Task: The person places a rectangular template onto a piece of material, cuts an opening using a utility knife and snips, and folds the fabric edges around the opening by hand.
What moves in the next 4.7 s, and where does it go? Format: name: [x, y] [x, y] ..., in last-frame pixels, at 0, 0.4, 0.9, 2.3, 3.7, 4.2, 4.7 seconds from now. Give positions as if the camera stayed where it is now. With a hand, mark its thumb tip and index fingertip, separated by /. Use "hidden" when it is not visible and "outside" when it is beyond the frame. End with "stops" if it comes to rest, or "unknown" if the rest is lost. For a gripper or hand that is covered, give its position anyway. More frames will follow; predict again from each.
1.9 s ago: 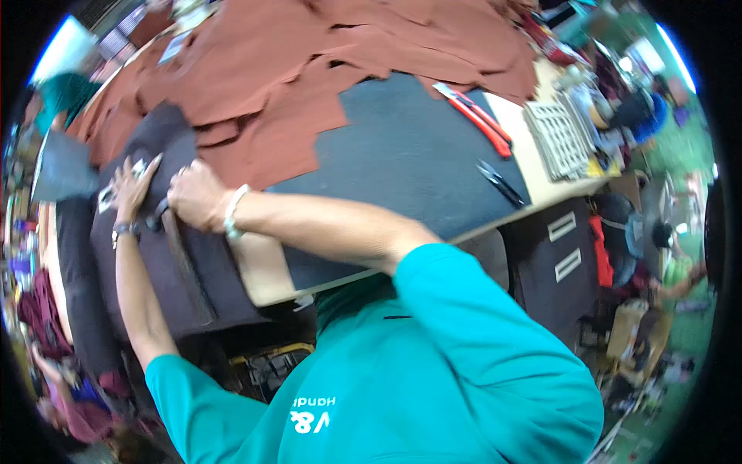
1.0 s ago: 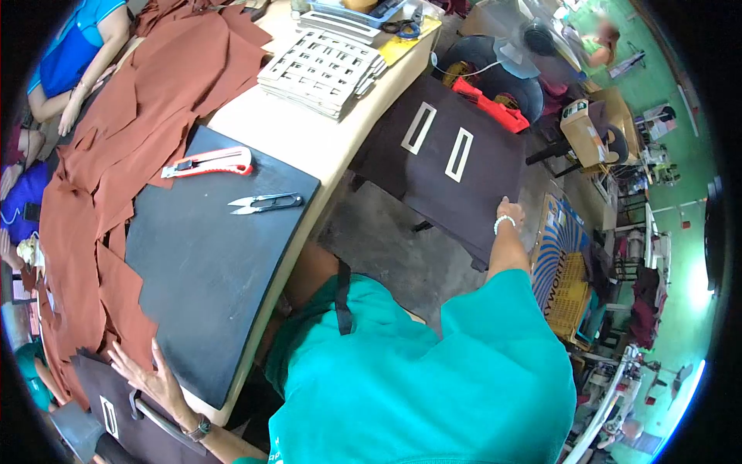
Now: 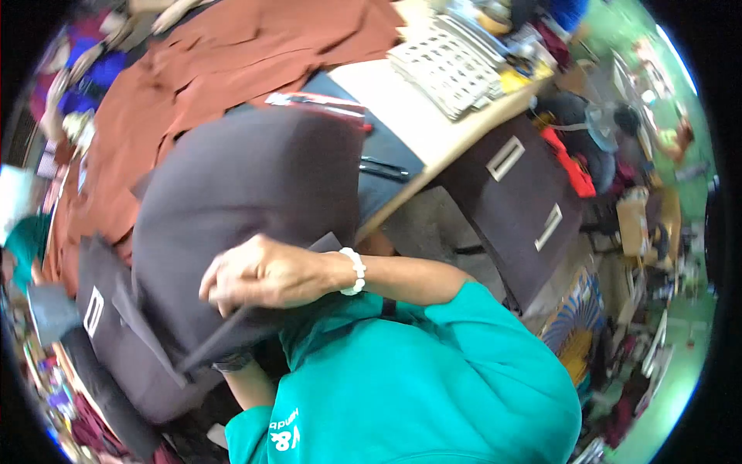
dark fabric panel with white rectangular template: [249, 197] [320, 226] [295, 264] [176, 445] [223, 275] [229, 275] [229, 262]
black thread snips: [383, 169] [383, 169] [383, 169] [383, 169] [383, 169] [362, 163] [331, 183]
left hand: [187, 267]/[228, 220] [288, 261]/[272, 221] [246, 253]/[261, 248] [158, 328]/[166, 339] [301, 259]/[253, 231] [326, 247]/[307, 214] [321, 233]/[250, 207]
right hand: [222, 303]/[232, 316] [265, 175]/[247, 164] [269, 234]/[274, 178] [227, 392]/[203, 384] [315, 224]/[280, 175] [377, 165]/[384, 156] [357, 177]/[355, 170]

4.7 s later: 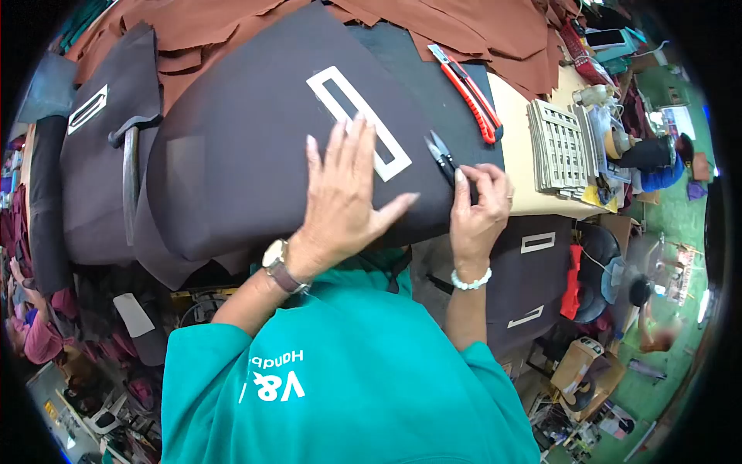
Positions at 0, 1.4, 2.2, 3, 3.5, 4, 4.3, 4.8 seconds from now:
dark fabric panel with white rectangular template: [278, 151] [263, 144] [263, 144] [263, 144] [263, 144] [263, 144] [263, 144] [303, 153]
red utility knife: [467, 94] [365, 115] [346, 83] [374, 121] [403, 158] [472, 102] [462, 77] [465, 87]
black thread snips: [445, 161] [453, 163] [453, 163] [453, 163] [453, 163] [453, 163] [453, 163] [446, 133]
left hand: [405, 195]/[367, 120] [356, 151]/[311, 85] [363, 155]/[313, 79] [362, 156]/[314, 82] [363, 155]/[315, 84] [329, 121]/[274, 57] [225, 122]/[179, 102] [241, 77]/[232, 104]
right hand: [465, 174]/[468, 167] [384, 142]/[374, 101] [379, 101]/[364, 83] [406, 150]/[392, 113] [443, 206]/[426, 158] [489, 115]/[493, 119] [484, 87]/[495, 83] [447, 134]/[446, 126]

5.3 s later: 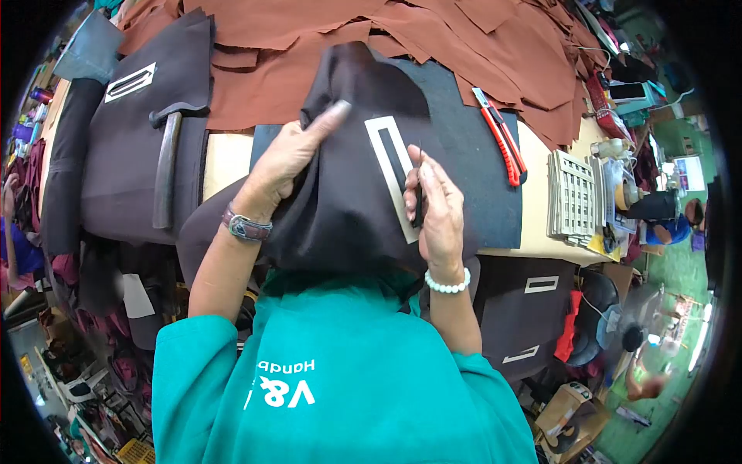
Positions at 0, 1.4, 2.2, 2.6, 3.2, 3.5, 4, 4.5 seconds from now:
dark fabric panel with white rectangular template: [342, 186] [372, 207] [374, 212] [385, 194] [394, 157] [396, 155] [386, 204] [382, 224]
black thread snips: [419, 200] [425, 196] [421, 201] [413, 198] [423, 204] [426, 202] [487, 196] [492, 201]
left hand: [343, 118]/[345, 133] [403, 149]/[405, 147] [401, 157]/[404, 151] [400, 156]/[401, 170] [407, 170]/[404, 178] [407, 171]/[408, 170] [401, 169]/[406, 159] [407, 182]/[414, 179]
right hand: [425, 165]/[410, 149] [439, 183]/[430, 182] [427, 186]/[427, 185] [428, 203]/[422, 200] [435, 194]/[437, 192] [434, 192]/[437, 192] [493, 192]/[501, 180] [427, 187]/[429, 180]

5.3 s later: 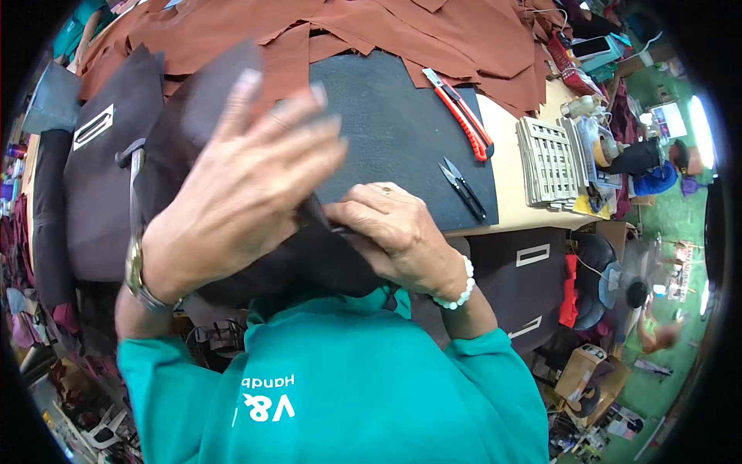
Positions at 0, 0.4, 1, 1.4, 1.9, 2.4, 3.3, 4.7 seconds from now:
dark fabric panel with white rectangular template: [267, 249] [93, 257] [242, 169] [243, 191] [252, 193] [258, 196] [276, 192] [265, 200]
black thread snips: [464, 189] [458, 181] [390, 205] [396, 205] [396, 199] [396, 210] [395, 215] [465, 188]
right hand: [352, 231]/[334, 206] [463, 189]/[471, 177] [397, 180]/[376, 170] [402, 178]/[395, 176] [402, 181]/[404, 179] [404, 199]/[409, 199] [404, 194]/[408, 195] [378, 122]/[381, 114]

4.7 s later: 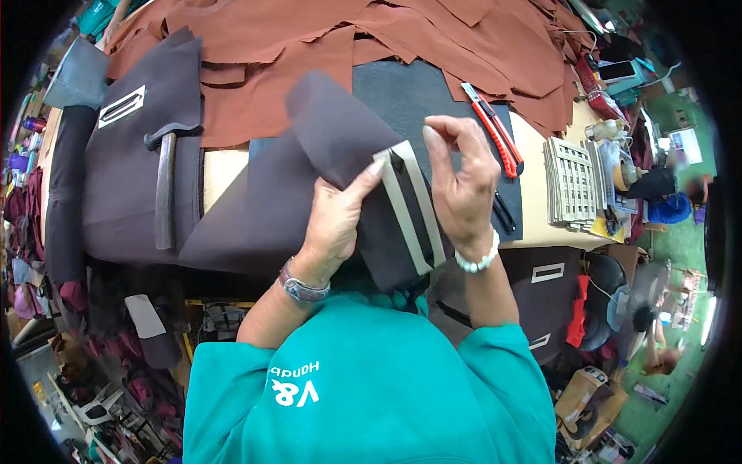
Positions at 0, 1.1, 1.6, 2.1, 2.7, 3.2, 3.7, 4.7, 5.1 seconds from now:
dark fabric panel with white rectangular template: [307, 197] [353, 229] [359, 226] [350, 229] [333, 229] [327, 227] [183, 167] [372, 121] [376, 123]
left hand: [379, 165]/[379, 145] [384, 206]/[386, 198] [375, 212]/[383, 201] [321, 206]/[317, 197] [321, 205]/[310, 186] [308, 225]/[294, 202] [300, 35]/[239, 0] [393, 197]/[381, 180] [394, 183]/[381, 177]
right hand: [428, 134]/[431, 126] [427, 205]/[423, 176] [430, 201]/[434, 174] [406, 198]/[431, 148] [332, 192]/[338, 142] [320, 208]/[313, 155] outside [427, 193]/[425, 177] [432, 190]/[430, 172]

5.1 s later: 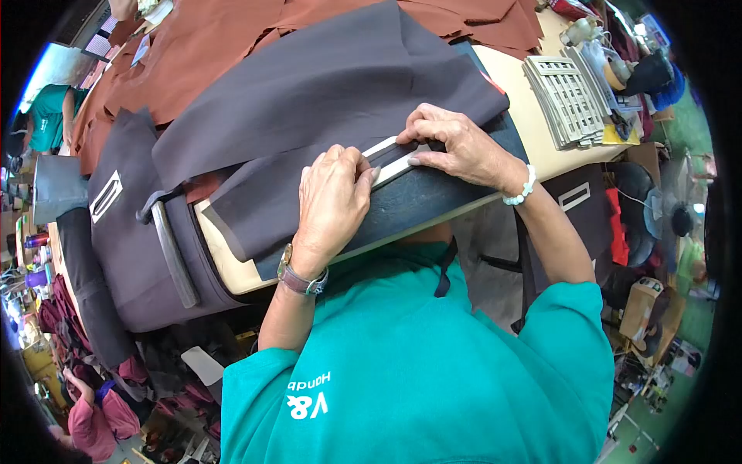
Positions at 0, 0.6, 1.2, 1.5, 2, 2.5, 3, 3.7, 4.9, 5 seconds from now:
dark fabric panel with white rectangular template: [330, 116] [332, 120] [328, 128] [318, 126] [301, 138] [281, 139] [195, 160] [143, 320] [140, 247] [142, 240]
left hand: [373, 168]/[358, 167] [365, 187]/[367, 177] [333, 218]/[327, 213] [332, 222]/[324, 216] [315, 233]/[305, 228] [253, 225]/[236, 209] [150, 212]/[142, 205] [113, 429]/[106, 423] [54, 222]/[55, 223] [59, 215]/[57, 217]
right hand: [415, 160]/[406, 142] [426, 170]/[416, 158] [403, 153]/[397, 94] [338, 199]/[320, 144] [329, 212]/[303, 166] [311, 173]/[296, 148] [221, 161]/[207, 149] [199, 370]/[178, 352] [123, 178]/[120, 148] [124, 165]/[122, 132]

